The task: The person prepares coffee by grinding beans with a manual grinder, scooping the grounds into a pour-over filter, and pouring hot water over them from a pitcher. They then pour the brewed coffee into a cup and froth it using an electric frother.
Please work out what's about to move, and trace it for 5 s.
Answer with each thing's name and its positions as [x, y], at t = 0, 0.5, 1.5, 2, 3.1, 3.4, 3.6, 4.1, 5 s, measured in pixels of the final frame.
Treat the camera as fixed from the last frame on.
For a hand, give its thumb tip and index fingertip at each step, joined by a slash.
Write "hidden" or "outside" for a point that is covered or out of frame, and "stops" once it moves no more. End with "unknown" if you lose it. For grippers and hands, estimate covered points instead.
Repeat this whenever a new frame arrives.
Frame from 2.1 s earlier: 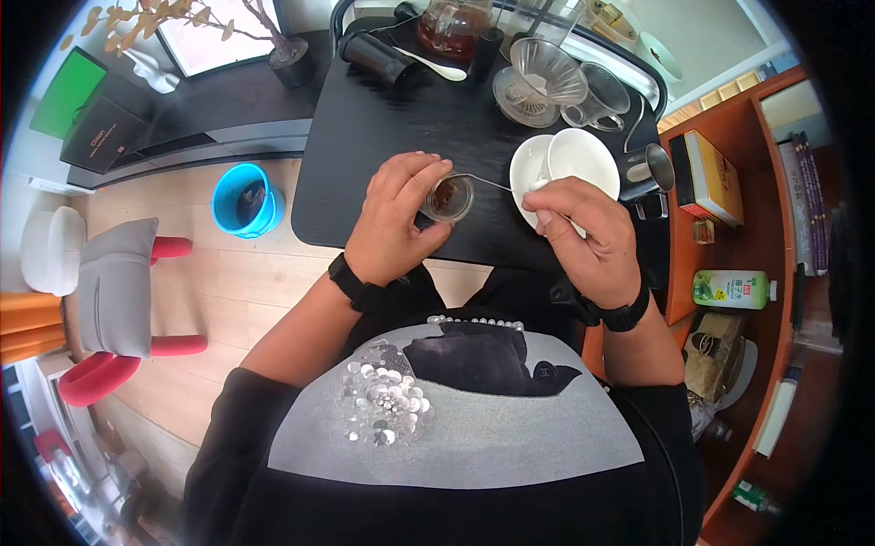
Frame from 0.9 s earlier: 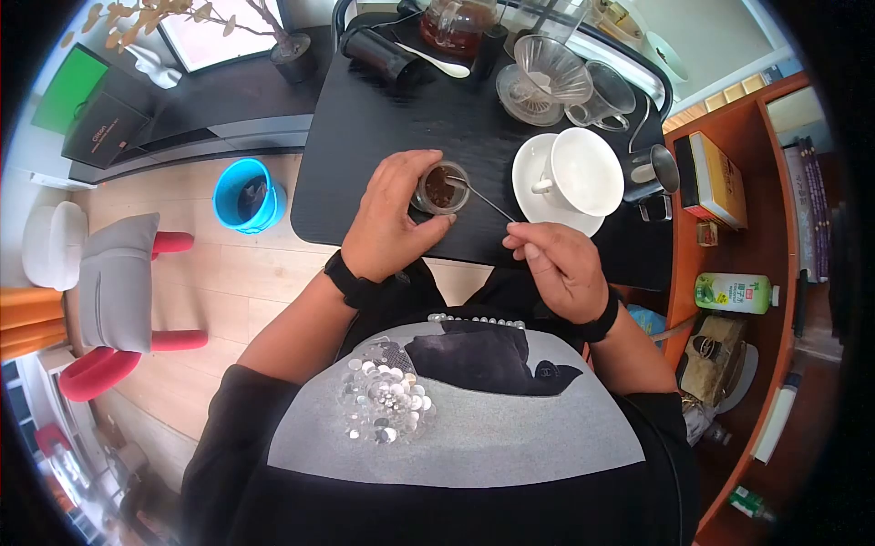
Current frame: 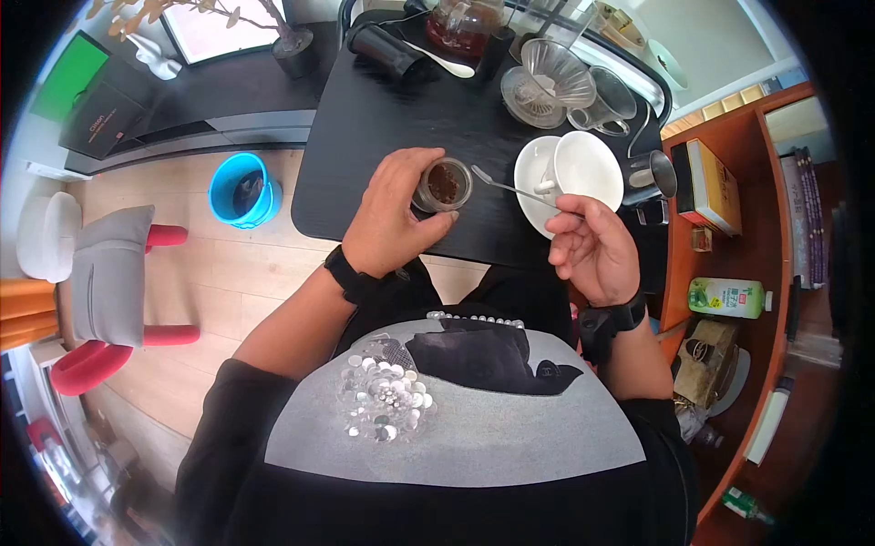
small glass jar of coffee grounds: [443, 186] [441, 187] [441, 182] [429, 172] [395, 165] [397, 161] [399, 163] [395, 176] [394, 190]
long metal spoon: [524, 192] [528, 209] [533, 183] [474, 104] [401, 114] hidden hidden hidden hidden
black manual coffee grinder: [387, 49] [387, 49] [387, 49] [387, 49] [365, 42] [372, 42] [355, 35] [400, 112] [404, 134]
left hand: [442, 212]/[440, 153] [443, 216]/[437, 154] [444, 210]/[436, 152] [433, 198]/[420, 141] [402, 189]/[381, 137] [406, 187]/[379, 133] [411, 189]/[381, 133] [411, 191]/[381, 138] [408, 191]/[392, 146]
right hand: [596, 204]/[557, 201] [608, 200]/[557, 207] [534, 240]/[535, 195] [464, 151]/[470, 123] [367, 64]/[390, 38] [377, 64]/[394, 33] [352, 61]/[374, 21] [380, 129]/[403, 69] [386, 180]/[410, 105]

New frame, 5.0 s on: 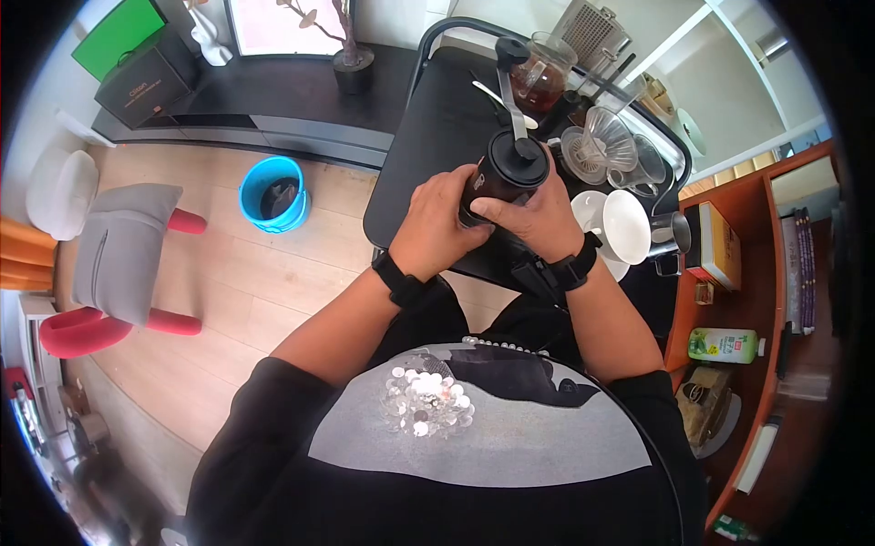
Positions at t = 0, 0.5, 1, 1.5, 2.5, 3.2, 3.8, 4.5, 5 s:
small glass jar of coffee grounds: [470, 218] [472, 215] [468, 215] [470, 216] [470, 219] [471, 219] [472, 219] [489, 129] [492, 124]
black manual coffee grinder: [503, 172] [504, 175] [513, 166] [506, 170] [515, 174] [492, 195] [495, 206] [514, 86] [525, 89]
left hand: [482, 221]/[476, 179] [480, 219]/[474, 181] [480, 225]/[473, 173] [482, 226]/[476, 178] [483, 229]/[477, 175] [487, 226]/[481, 176] [492, 232]/[485, 184] [482, 123]/[463, 93] [480, 121]/[456, 86]
right hand: [481, 207]/[505, 147] [532, 193]/[501, 143] [505, 202]/[545, 159] [583, 207]/[549, 158] [540, 181]/[532, 144] [501, 187]/[497, 144] [497, 180]/[510, 138] [648, 306]/[647, 297] [650, 296]/[650, 297]

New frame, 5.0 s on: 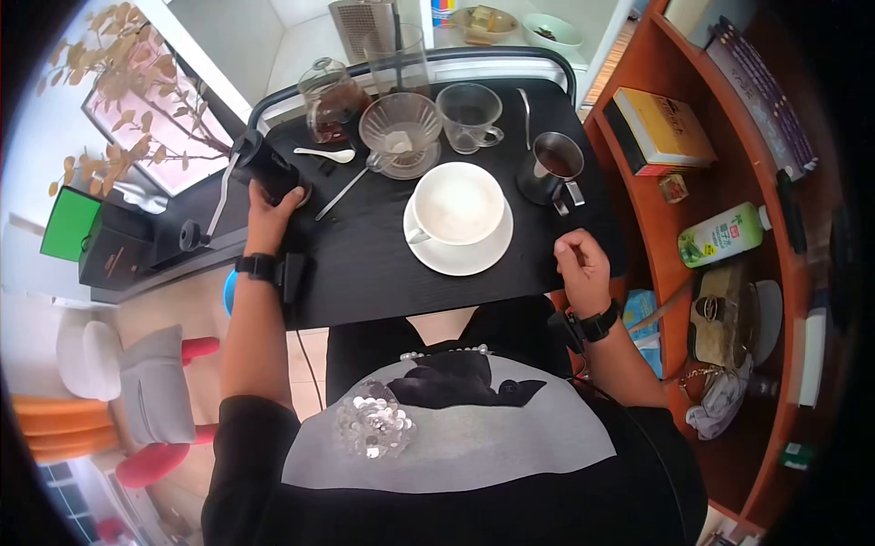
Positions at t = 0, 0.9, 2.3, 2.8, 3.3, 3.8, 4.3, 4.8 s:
steel gooseneck pitcher: [550, 167] [547, 169] [557, 173] [580, 191] [605, 202] [623, 195] [630, 181] [604, 134]
clear pour-over dripper: [402, 132] [402, 132] [402, 132] [402, 132] [398, 129] [443, 70] [470, 79] [466, 78]
left hand: [297, 190]/[272, 172] [278, 274]/[295, 271] [289, 275]/[293, 269] [366, 168]/[357, 163] [371, 152]/[364, 161] [409, 84]/[401, 97] [440, 91]/[430, 101] [384, 140]/[367, 114]
right hand: [558, 247]/[559, 248] [576, 196]/[565, 212] [606, 204]/[593, 223] [629, 224]/[615, 240] [649, 236]/[635, 251] [671, 230]/[654, 243] [683, 212]/[667, 226] [671, 136]/[661, 165]

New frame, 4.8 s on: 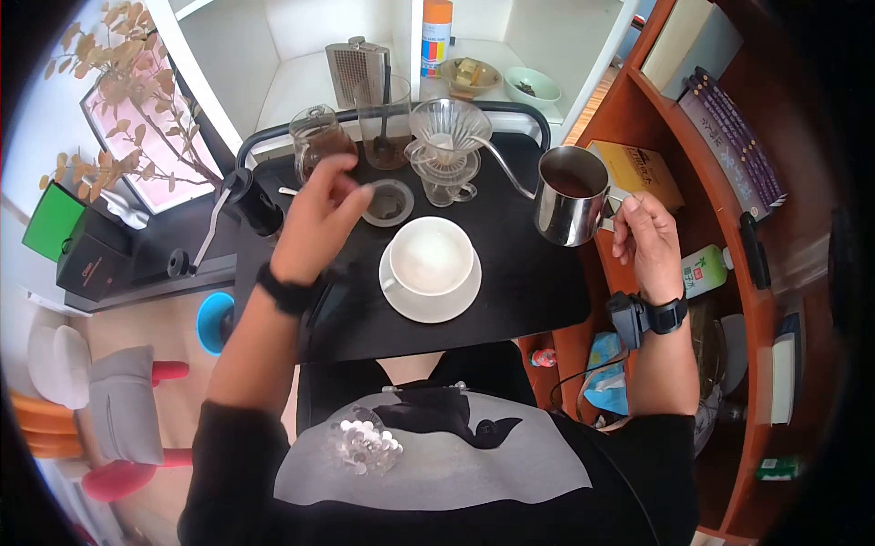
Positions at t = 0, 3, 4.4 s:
steel gooseneck pitcher: [570, 195] [547, 164] [550, 167]
left hand: [368, 194]/[354, 167] [282, 309]/[276, 295] [282, 308]/[277, 296]
right hand: [632, 196]/[622, 223] [603, 141]/[608, 178] [608, 144]/[607, 181]

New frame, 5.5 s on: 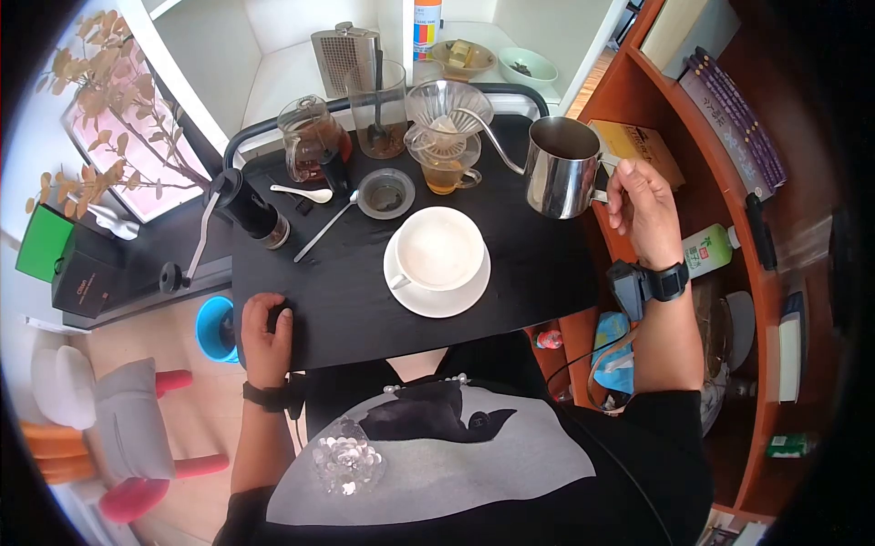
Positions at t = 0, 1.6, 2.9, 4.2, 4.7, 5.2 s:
steel gooseneck pitcher: [562, 167] [567, 135] [571, 135] [562, 133] stops
right hand: [625, 160]/[615, 191] [621, 103]/[627, 139] [625, 100]/[631, 137] [616, 100]/[622, 135] [616, 100]/[621, 133] [616, 110]/[618, 144]

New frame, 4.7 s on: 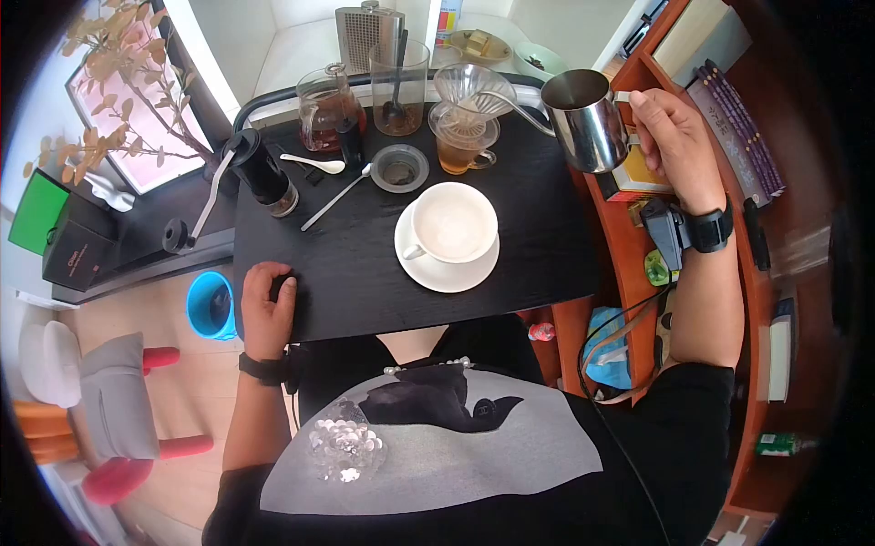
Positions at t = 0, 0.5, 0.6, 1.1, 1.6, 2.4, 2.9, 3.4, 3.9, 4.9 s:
steel gooseneck pitcher: [585, 120] [582, 126] [581, 130] [570, 178] [569, 214] [567, 208] [566, 207] [562, 205] [556, 196] [569, 188]
clear pour-over dripper: [470, 100] [470, 100] [470, 100] [470, 100] [476, 103] [475, 87] [406, 100] [398, 147] stops
left hand: [287, 282]/[284, 273] [287, 282]/[284, 273] [287, 282]/[284, 273] [289, 275]/[285, 267] [445, 120]/[431, 114] [447, 94]/[447, 100] [375, 130]/[380, 136] [377, 169]/[378, 179] [357, 195]/[351, 184] [279, 279]/[280, 273]
right hand: [637, 95]/[638, 126] [635, 104]/[634, 136] [638, 114]/[635, 144] [620, 201]/[604, 218] [599, 237]/[586, 249] [590, 238]/[573, 240] [592, 237]/[574, 241] [591, 236]/[573, 238] [594, 223]/[579, 216] [483, 153]/[480, 161]

